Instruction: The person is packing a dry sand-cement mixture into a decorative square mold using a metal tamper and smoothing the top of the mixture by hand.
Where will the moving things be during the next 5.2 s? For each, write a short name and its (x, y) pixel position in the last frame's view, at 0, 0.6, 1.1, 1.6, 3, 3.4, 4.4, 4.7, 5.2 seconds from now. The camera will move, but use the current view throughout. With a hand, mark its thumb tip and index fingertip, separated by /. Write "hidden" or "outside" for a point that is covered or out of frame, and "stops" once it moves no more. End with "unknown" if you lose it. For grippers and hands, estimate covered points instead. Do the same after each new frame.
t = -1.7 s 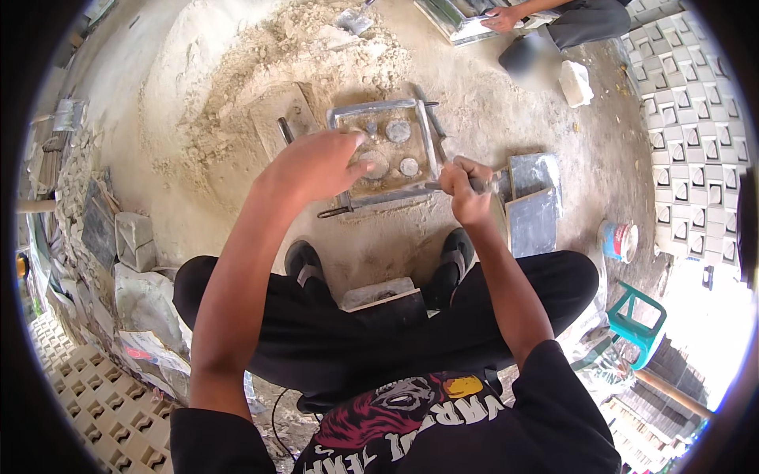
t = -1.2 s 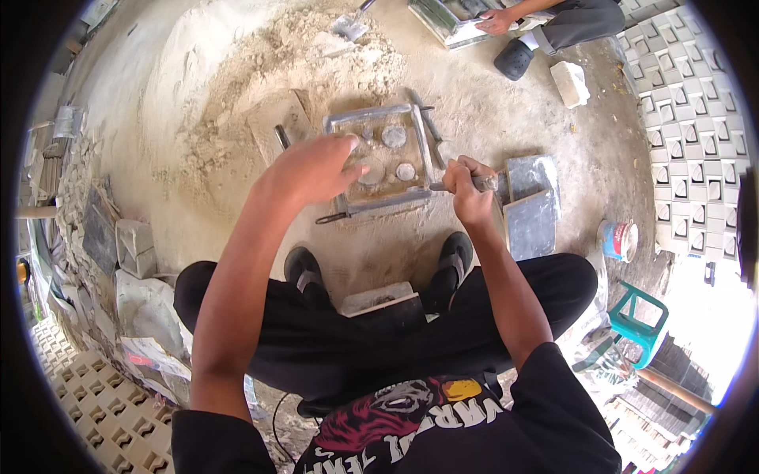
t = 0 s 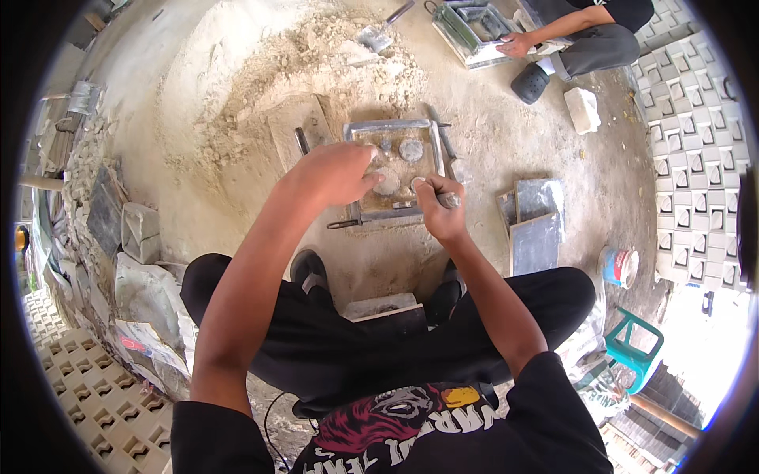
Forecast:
metal tamper: (436, 201) (439, 194) (428, 196) (419, 203) (403, 207) (402, 167) (391, 174) (382, 170) (392, 164)
left hand: (378, 179)/(366, 159) (378, 172)/(367, 151) (373, 169)/(360, 148) (367, 168)/(354, 153) (359, 161)/(347, 143) (370, 149)/(356, 133) (363, 135)/(349, 117) (358, 130)/(346, 116) (301, 107)/(309, 99)
right hand: (424, 180)/(430, 201) (422, 176)/(430, 198) (412, 176)/(418, 194) (398, 179)/(409, 201) (377, 183)/(389, 208) (383, 148)/(380, 167) (372, 151)/(373, 180) (362, 148)/(365, 176) (368, 141)/(373, 169)

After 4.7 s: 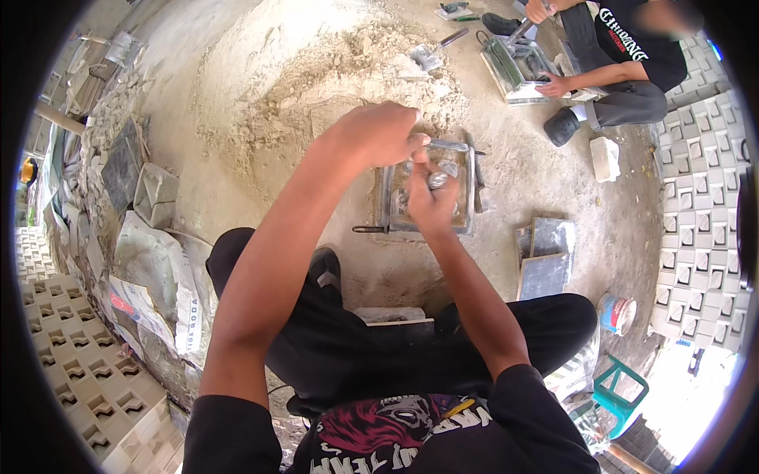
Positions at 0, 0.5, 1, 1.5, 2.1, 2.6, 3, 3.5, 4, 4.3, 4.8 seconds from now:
metal tamper: (433, 182) (442, 179) (448, 166) (445, 164) (452, 154) (448, 138) (447, 141) (446, 142) (433, 120) (435, 127) (428, 110)
left hand: (421, 140)/(408, 125) (371, 106)/(377, 100) (369, 108)/(379, 102) (374, 110)/(385, 103) (378, 111)/(392, 100) (384, 117)/(395, 107) (384, 119)/(396, 106) (387, 122)/(401, 105) (384, 120)/(396, 106) (376, 113)/(387, 101) (377, 111)/(376, 106)
right hand: (419, 158)/(414, 185) (424, 153)/(422, 180) (440, 140)/(436, 171) (437, 134)/(432, 159) (441, 127)/(433, 152) (438, 111)/(431, 136) (443, 114)/(435, 138) (438, 113)/(427, 138) (430, 96)/(422, 120) (425, 100)/(419, 125) (423, 85)/(417, 111)

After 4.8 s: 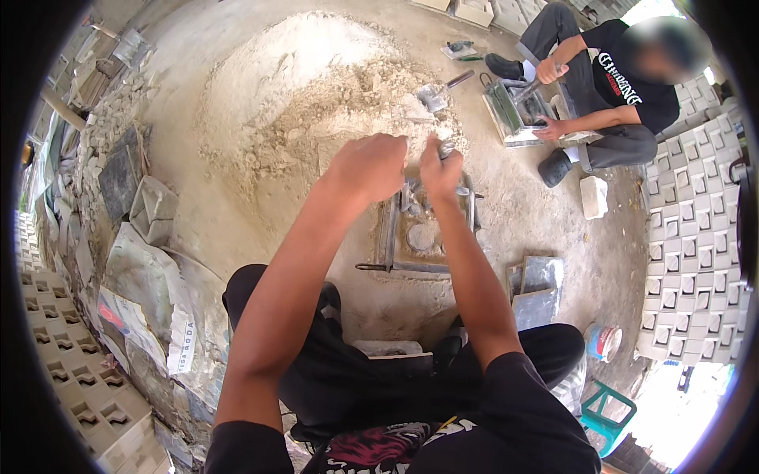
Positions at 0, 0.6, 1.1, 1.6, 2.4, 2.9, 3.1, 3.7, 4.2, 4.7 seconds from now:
metal tamper: (435, 159) (457, 173) (456, 168) (457, 175) (439, 172) (452, 191) (461, 195) (435, 185) (447, 191) (460, 210)
left hand: (394, 162)/(392, 156) (395, 162)/(387, 156) (381, 218)/(384, 231) (374, 226)/(377, 240) stops
right hand: (432, 134)/(425, 159) (460, 142)/(456, 165) (454, 144)/(447, 167) (463, 149)/(456, 172) (424, 154)/(426, 178) (439, 174)/(437, 196) (443, 173)/(440, 195) (420, 169)/(422, 189) (431, 177)/(429, 200) (439, 190)/(437, 212)

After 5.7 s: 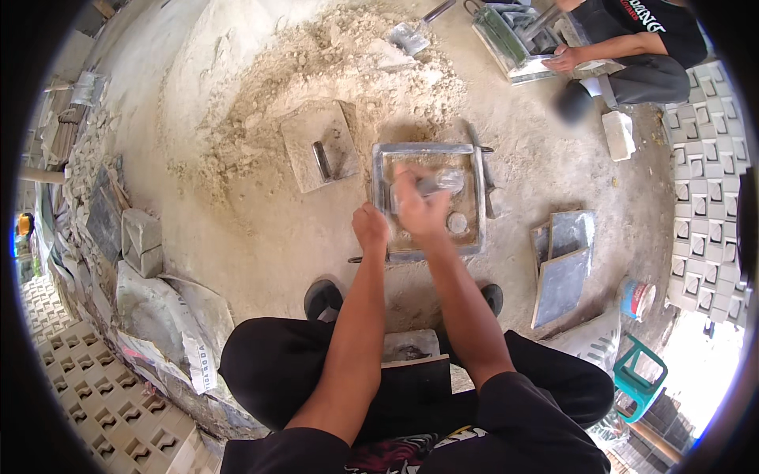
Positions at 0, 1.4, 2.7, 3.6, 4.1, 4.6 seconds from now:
metal tamper: (429, 186) (431, 185) (427, 215) (438, 201) (436, 209) (457, 229)
left hand: (365, 204)/(372, 215) (366, 203)/(373, 213) (350, 212)/(372, 216) stops
right hand: (404, 167)/(407, 194) (408, 168)/(413, 195) (401, 195)/(405, 224) (412, 182)/(415, 213) (407, 186)/(408, 215) (421, 205)/(423, 236)

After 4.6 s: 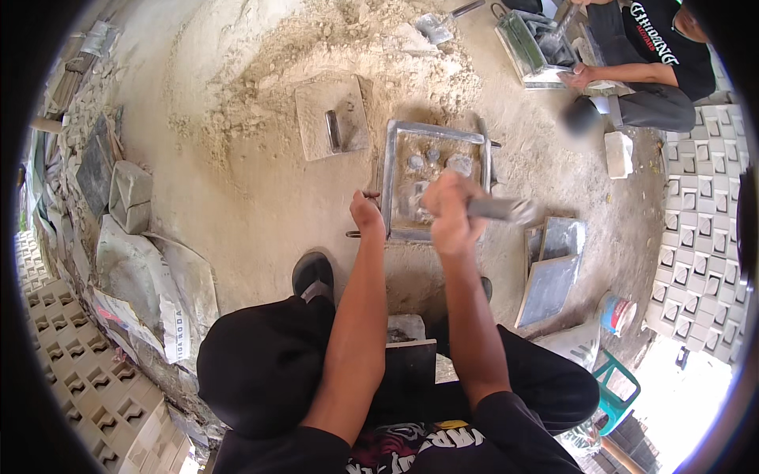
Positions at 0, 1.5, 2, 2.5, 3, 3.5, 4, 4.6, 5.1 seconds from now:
metal tamper: (474, 207) (463, 228) (477, 232) (465, 222) (500, 239) (455, 230) (455, 217) (478, 214) (483, 226)
right hand: (442, 179)/(439, 211) (445, 203)/(442, 232) (451, 203)/(445, 233) (436, 201)/(432, 227) (501, 209)/(478, 230) (454, 191)/(442, 227) (454, 183)/(441, 220) (468, 178)/(444, 216) (484, 187)/(466, 219)

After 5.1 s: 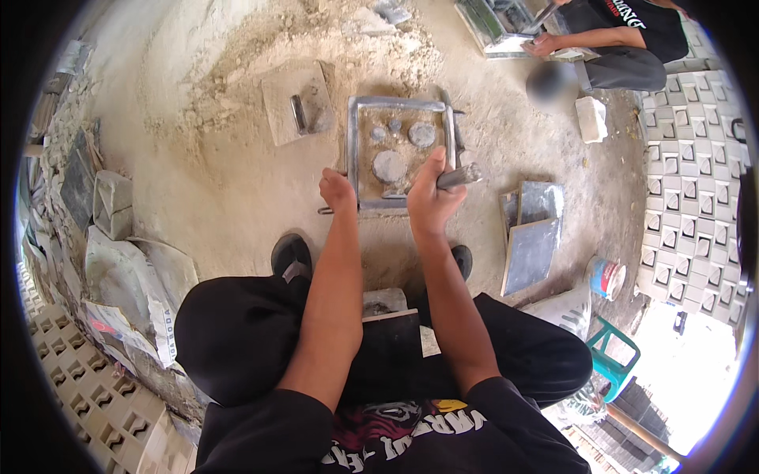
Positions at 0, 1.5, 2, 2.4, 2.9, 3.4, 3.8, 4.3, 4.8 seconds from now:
metal tamper: (441, 181) (484, 181) (518, 182) (509, 184) (487, 185) (489, 164) (484, 153) (489, 113) (483, 91)
left hand: (323, 170)/(342, 173) (322, 164)/(330, 173) (331, 162)/(333, 174) (329, 161)/(330, 175) (332, 161)/(334, 175) (333, 163)/(336, 176) (333, 162)/(336, 175) (360, 155)/(343, 132) (360, 153)/(347, 129)
right hand: (437, 143)/(423, 177) (490, 151)/(473, 178) (529, 154)/(516, 187) (508, 156)/(500, 185) (479, 162)/(478, 189) (480, 136)/(478, 163) (477, 122)/(475, 146) (474, 92)/(465, 102) (473, 72)/(466, 96)

